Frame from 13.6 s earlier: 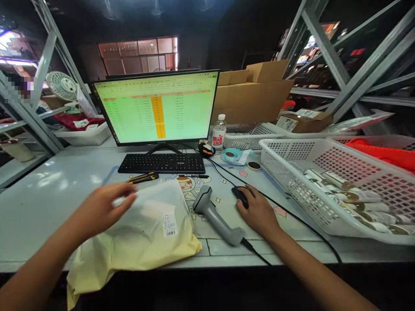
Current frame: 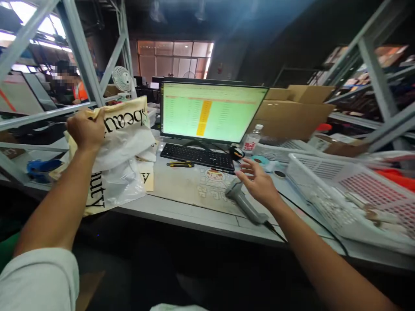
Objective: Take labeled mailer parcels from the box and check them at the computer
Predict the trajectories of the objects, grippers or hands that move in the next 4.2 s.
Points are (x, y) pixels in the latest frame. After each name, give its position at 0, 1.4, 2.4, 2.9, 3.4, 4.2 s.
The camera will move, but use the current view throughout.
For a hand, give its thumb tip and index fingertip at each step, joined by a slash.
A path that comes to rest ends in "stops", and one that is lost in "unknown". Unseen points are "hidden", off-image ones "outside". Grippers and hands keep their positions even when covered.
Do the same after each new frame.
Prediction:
cream and white beauty mailer parcel: (120, 134) (189, 187) (185, 192) stops
cream and translucent beauty mailer parcel: (115, 186) (110, 176) (122, 155) (134, 159) (138, 169) (138, 169)
left hand: (106, 114)/(93, 119) (103, 193)/(112, 184) (137, 182)/(133, 164) (147, 181)/(145, 175) (206, 217)/(207, 201) (211, 212)/(207, 209)
right hand: (234, 172)/(239, 160) (210, 208)/(200, 191) unknown

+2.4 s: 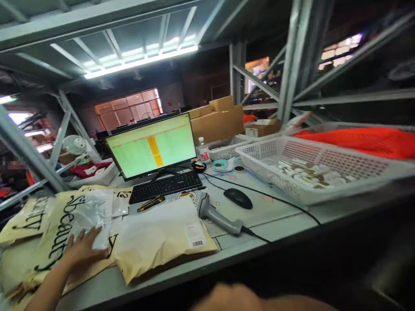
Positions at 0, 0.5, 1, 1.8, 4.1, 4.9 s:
cream and white beauty mailer parcel: (162, 235) (162, 235) (163, 231) (163, 233) (144, 253) (160, 238)
cream and translucent beauty mailer parcel: (79, 226) (86, 227) (93, 237) stops
left hand: (105, 250)/(99, 228) (110, 246)/(110, 237) (175, 260)/(172, 239) (184, 248)/(179, 246) (183, 304)/(191, 305) (192, 254)/(193, 243)

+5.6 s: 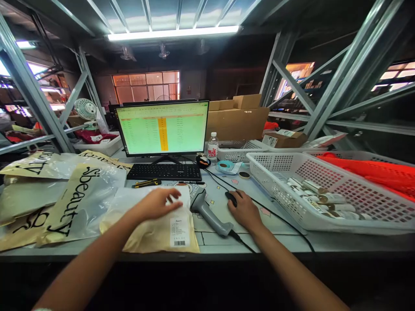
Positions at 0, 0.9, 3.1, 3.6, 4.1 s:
left hand: (182, 203)/(181, 200) (174, 186)/(170, 179) unknown

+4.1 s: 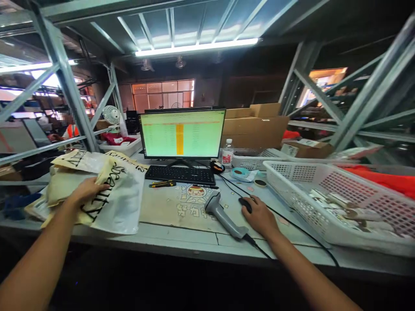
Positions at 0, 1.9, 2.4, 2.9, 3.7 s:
cream and translucent beauty mailer parcel: (115, 194) (160, 214) stops
left hand: (108, 184)/(103, 186) outside outside outside (176, 231)/(180, 222)

